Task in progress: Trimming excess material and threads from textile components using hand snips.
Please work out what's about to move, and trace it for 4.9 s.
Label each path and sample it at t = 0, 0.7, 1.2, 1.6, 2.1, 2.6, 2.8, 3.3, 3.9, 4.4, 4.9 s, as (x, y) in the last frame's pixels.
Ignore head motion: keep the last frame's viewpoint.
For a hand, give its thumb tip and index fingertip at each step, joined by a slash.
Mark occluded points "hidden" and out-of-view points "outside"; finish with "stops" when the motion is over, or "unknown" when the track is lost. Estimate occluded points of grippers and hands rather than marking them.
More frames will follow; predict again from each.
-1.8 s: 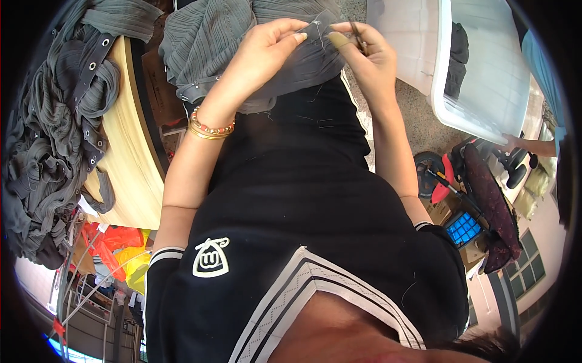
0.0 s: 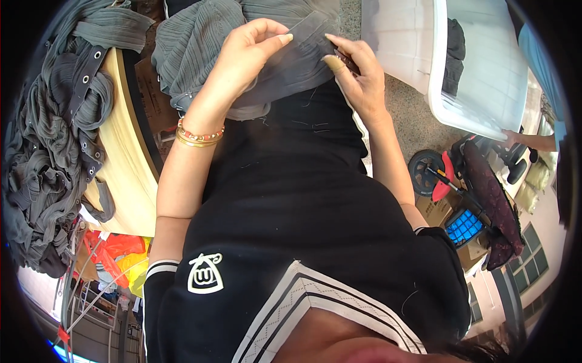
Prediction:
grey pleated garment: (277, 65) (271, 69) (270, 69) (270, 69) (269, 70) (276, 81) (269, 77) (265, 71) (265, 71) (264, 68) (258, 64)
thread snips: (344, 58) (324, 53) (320, 51) (322, 50) (320, 49) (319, 51) (319, 52) (315, 56) (316, 36) (367, 17) (318, 44)
left hand: (287, 40)/(288, 34) (280, 34)/(286, 27) (281, 33)/(287, 25) (286, 31)/(289, 26) (286, 33)/(290, 28) (276, 58)/(274, 38) (269, 57)/(271, 37) (262, 44)/(269, 25) (268, 38)/(276, 25) (244, 58)/(257, 50) (244, 44)/(260, 34)
right hand: (323, 61)/(328, 39) (312, 61)/(315, 36) (313, 58)/(313, 35) (314, 59)/(312, 37) (313, 57)/(312, 38) (313, 60)/(312, 37) (312, 62)/(310, 38) (308, 67)/(304, 40) (303, 49)/(302, 29) (338, 24)/(336, 22) (304, 54)/(304, 21)

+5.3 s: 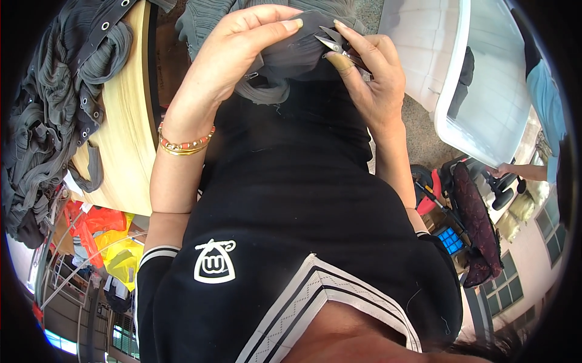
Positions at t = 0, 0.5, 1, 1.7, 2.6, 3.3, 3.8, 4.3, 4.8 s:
grey pleated garment: (286, 53) (292, 52) (299, 59) (303, 59) (294, 48) (293, 53) (298, 47) (294, 50) (288, 50)
left hand: (285, 23)/(302, 19) (294, 21)/(310, 15) (309, 34)/(316, 16) (311, 39)/(315, 13) (292, 10)/outside (306, 12)/outside (302, 22)/(324, 11) (306, 24)/(327, 13) (291, 18)/(315, 6)
right hand: (327, 59)/(336, 26) (327, 58)/(337, 25) (329, 53)/(340, 23) (338, 55)/(346, 28) (334, 61)/(340, 31) (333, 68)/(340, 40) (330, 68)/(336, 40) (334, 68)/(339, 45) (334, 50)/(339, 29)

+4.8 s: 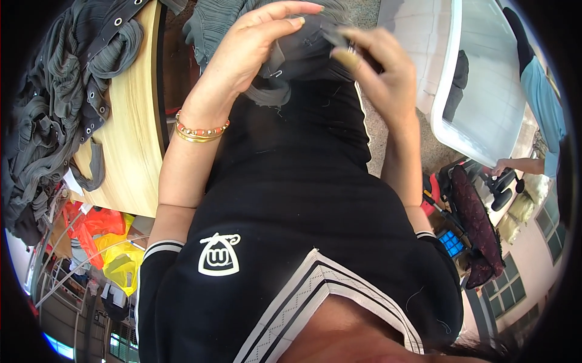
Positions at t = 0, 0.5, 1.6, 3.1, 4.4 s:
grey pleated garment: (293, 53) (302, 51) (290, 36) (281, 48) (265, 48)
thread snips: (344, 43) hidden hidden (324, 28) (304, 36)
left hand: (296, 23)/(318, 12) (303, 29)/(332, 4) (277, 18)/(285, 12) (279, 26)/(286, 7) (259, 23)/(270, 6)
right hand: (336, 53)/(340, 33) outside outside (316, 39)/(310, 15) (297, 48)/(291, 18)

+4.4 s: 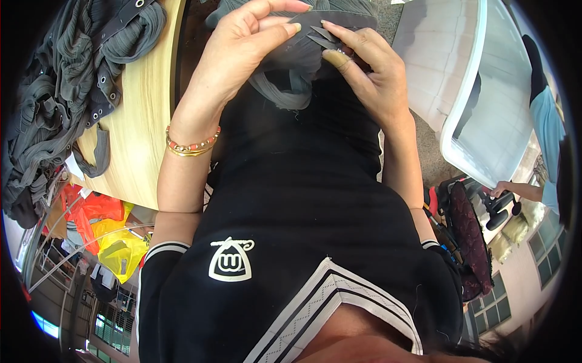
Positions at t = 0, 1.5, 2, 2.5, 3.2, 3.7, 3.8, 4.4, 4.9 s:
thread snips: (335, 45) (340, 47) (338, 52) (332, 54) (334, 56) (336, 56) (336, 56) (336, 55) (359, 26)
left hand: (290, 25)/(303, 9) (305, 31)/(315, 13) (299, 21)/(310, 7) (304, 16)/(319, 6) (307, 17)/(321, 7) (309, 17)/(322, 8) (309, 17)/(322, 8) (313, 22)/(328, 12) (313, 10)/(326, 3)
right hand: (326, 57)/(324, 25) (328, 54)/(330, 25) (331, 61)/(333, 33) (329, 64)/(333, 38) (333, 64)/(332, 37) (336, 64)/(334, 37) (335, 64)/(334, 37) (332, 65)/(333, 41) (339, 38)/(340, 20)

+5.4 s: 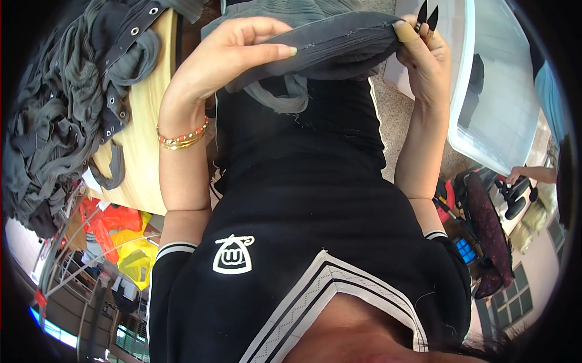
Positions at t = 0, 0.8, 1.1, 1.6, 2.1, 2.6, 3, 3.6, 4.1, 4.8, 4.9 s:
grey pleated garment: (314, 50) (299, 63) (296, 63) (293, 63) (292, 56) (298, 54) (295, 52) (311, 60) (295, 56) stops
thread snips: (426, 27) (347, 50) (345, 48) (342, 49) (345, 51) (341, 50) (353, 36) (382, 18) (340, 46) (338, 41) (337, 40)
left hand: (292, 52)/(302, 44) (295, 41)/(310, 36) (297, 42)/(310, 35) (284, 36)/(302, 31) (295, 19)/(313, 10) (298, 34)/(313, 15) (293, 27)/(317, 0) (303, 48)/(314, 43) (295, 29)/(311, 29) stops
right hand: (398, 25)/(392, 21) (336, 63)/(336, 32) (334, 62)/(333, 32) (335, 61)/(332, 32) (336, 64)/(336, 33) (336, 63)/(336, 35) (342, 47)/(341, 24) (358, 20)/(354, 19) (330, 59)/(332, 26) (328, 55)/(333, 24) (328, 53)/(332, 23)

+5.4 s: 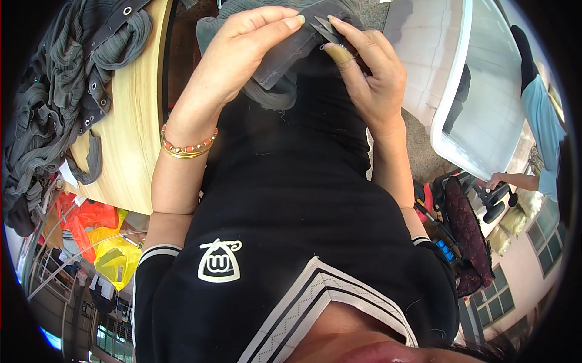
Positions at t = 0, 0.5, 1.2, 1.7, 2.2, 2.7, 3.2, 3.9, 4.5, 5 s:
grey pleated garment: (291, 49) (289, 50) (296, 49) (285, 47) (284, 49) (282, 44) (284, 42) (286, 44) (282, 30) (362, 5)
thread snips: (335, 37) (344, 31) (361, 21) (332, 46) (324, 44) (322, 47) (318, 44) (310, 45) (359, 65) (524, 70)
left hand: (298, 21)/(312, 20) (282, 20)/(297, 18) (263, 33)/(272, 27) (265, 19)/(274, 12) (272, 22)/(284, 14) outside outside outside (311, 53)/(318, 36) (230, 8)/outside
right hand: (323, 51)/(331, 21) (330, 41)/(333, 17) (335, 27)/(335, 29) (317, 57)/(324, 25) (316, 57)/(318, 29) (310, 61)/(315, 28) (307, 60)/(313, 26) (301, 59)/(304, 30) (332, 74)/(333, 49) (501, 42)/(493, 62)

